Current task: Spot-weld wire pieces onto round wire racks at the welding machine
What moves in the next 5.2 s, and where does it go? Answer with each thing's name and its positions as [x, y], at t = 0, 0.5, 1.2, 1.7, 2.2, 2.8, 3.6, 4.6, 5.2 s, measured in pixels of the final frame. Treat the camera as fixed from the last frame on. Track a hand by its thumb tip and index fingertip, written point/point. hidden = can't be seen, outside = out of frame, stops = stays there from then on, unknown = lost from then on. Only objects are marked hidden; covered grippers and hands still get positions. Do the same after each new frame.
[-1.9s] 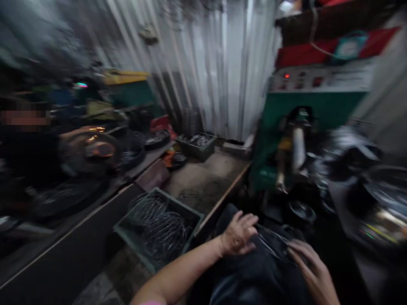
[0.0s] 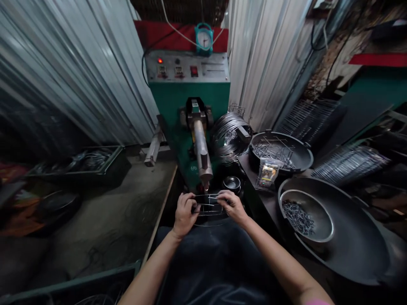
round wire rack: [208, 208] [207, 209] [207, 203] [207, 201] [207, 201] [208, 203] [208, 204] [212, 206] [211, 216]
left hand: [197, 205]/[195, 207] [196, 204]/[195, 203] [194, 200]/[194, 201] [194, 199]/[194, 201] [195, 196]/[193, 199] [195, 198]/[192, 199] [229, 211]/[214, 203] [228, 215]/[214, 210] [223, 221]/[210, 220]
right hand: [218, 200]/[216, 200] [216, 200]/[215, 201] [216, 196]/[214, 198] [216, 196]/[215, 197] [215, 191]/[214, 193] [214, 191]/[214, 192] [233, 199]/[230, 197] [327, 254]/[324, 249] [335, 264]/[331, 259]

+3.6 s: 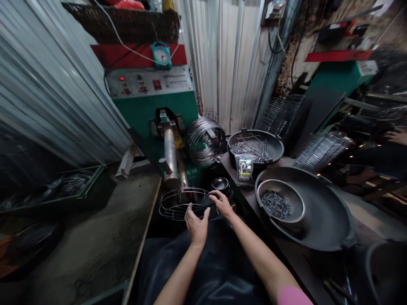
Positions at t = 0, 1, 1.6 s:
round wire rack: [186, 205] [188, 205] [186, 215]
left hand: [207, 208]/[193, 203] [203, 211]/[191, 210] [199, 217]/[187, 219]
right hand: [209, 196]/[208, 195] [300, 230]/[297, 226] [306, 237]/[302, 234]

